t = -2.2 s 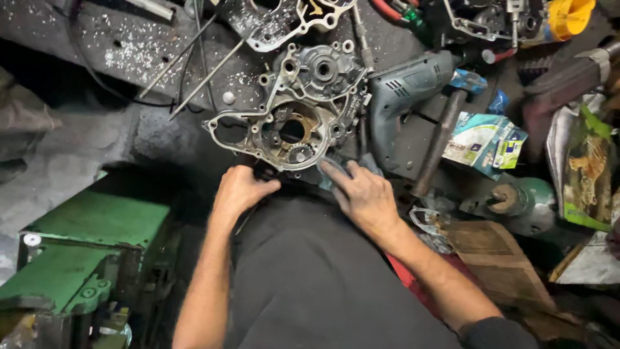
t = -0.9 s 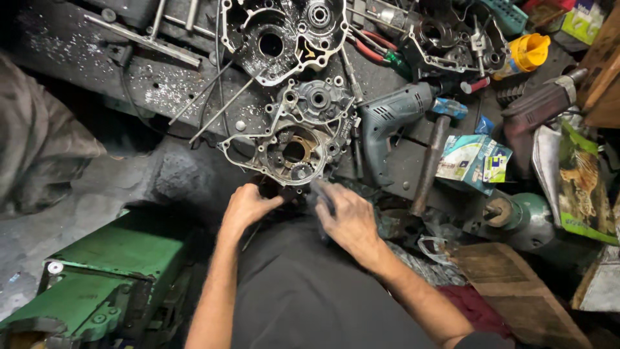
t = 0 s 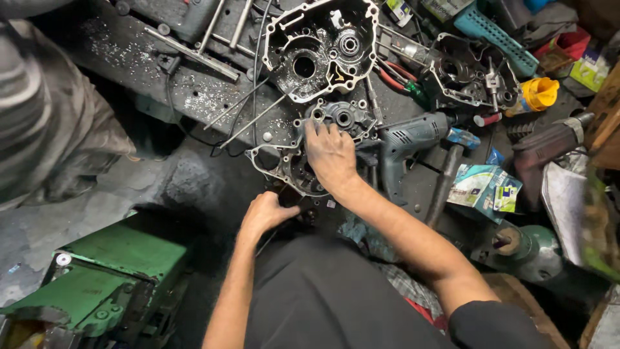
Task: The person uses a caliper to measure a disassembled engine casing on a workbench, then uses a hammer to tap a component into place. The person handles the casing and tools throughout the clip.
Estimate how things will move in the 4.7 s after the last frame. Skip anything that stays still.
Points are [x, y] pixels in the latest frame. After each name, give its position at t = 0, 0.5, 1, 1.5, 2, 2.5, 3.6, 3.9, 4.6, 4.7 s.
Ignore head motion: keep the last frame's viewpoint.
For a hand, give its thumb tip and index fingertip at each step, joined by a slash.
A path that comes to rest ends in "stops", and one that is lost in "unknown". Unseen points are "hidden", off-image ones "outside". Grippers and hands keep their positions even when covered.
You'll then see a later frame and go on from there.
silver engine crankcase half with small gear: [312, 153] [318, 153] [318, 153] [317, 146] [316, 149] [316, 153] [309, 153] [309, 153] [316, 183] [322, 193]
dark grey cloth rag: [330, 165] [326, 137] [328, 144] [308, 173] [304, 174] [351, 231] [335, 221] [327, 231] [375, 222] [384, 217]
left hand: [297, 211]/[281, 206] [299, 210]/[280, 208] [300, 211]/[282, 208] [299, 210]/[286, 202] [295, 212]/[288, 201] [300, 215]/[286, 210] [291, 210]/[281, 200] [294, 215]/[270, 198] [282, 250]/[268, 226] [280, 264]/[267, 241]
right hand: [315, 142]/[312, 125] [329, 146]/[325, 123] [325, 146]/[318, 134] [311, 158]/[302, 143] [302, 164]/[300, 145] [351, 238]/[352, 223] [338, 224]/[334, 209] [332, 233]/[328, 220] [395, 213]/[388, 202] [413, 207]/[397, 196]

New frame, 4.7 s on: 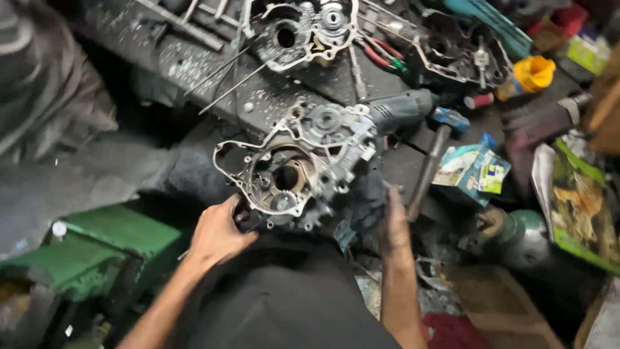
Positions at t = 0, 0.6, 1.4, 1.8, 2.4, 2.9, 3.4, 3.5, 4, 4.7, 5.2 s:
silver engine crankcase half with small gear: [300, 165] [338, 226] [350, 242] [354, 249] [358, 245] [356, 240] [344, 241] [342, 240] [338, 237] [334, 242] [312, 215]
dark grey cloth rag: [368, 199] [376, 156] [405, 171] [415, 176] [420, 173] [414, 173] [397, 179] [396, 178] [385, 174] [366, 179] [350, 149]
left hand: [252, 233]/[242, 210] [256, 288]/[256, 253] [256, 289]/[260, 261] [253, 292]/[254, 267] [258, 292]/[261, 261] [261, 297]/[263, 260] [254, 292]/[257, 264] [257, 289]/[259, 263] [256, 289]/[260, 261] [251, 293]/[269, 270] [247, 270]/[259, 257]
right hand: [397, 187]/[383, 179] [397, 222]/[421, 187] [416, 221]/[431, 178] [427, 228]/[439, 182] [446, 215]/[447, 171] [436, 200]/[425, 149] [412, 223]/[437, 178] [410, 227]/[433, 186] [395, 220]/[406, 196] [419, 180]/[384, 174] [401, 159]/[362, 153]

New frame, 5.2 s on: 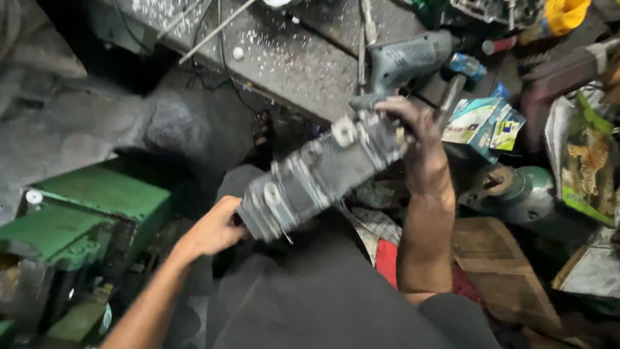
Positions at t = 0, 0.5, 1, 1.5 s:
silver engine crankcase half with small gear: [322, 174] [277, 106] [303, 95] [306, 101]
dark grey cloth rag: [368, 102] [428, 109] [402, 130] [317, 133]
left hand: [252, 231]/[263, 218] [245, 170]/[228, 159] [264, 150]/[252, 139] [267, 157]/[254, 138]
right hand: [429, 113]/[380, 106] [440, 100]/[452, 75] [404, 116]/[398, 103] [308, 154]/[312, 125]

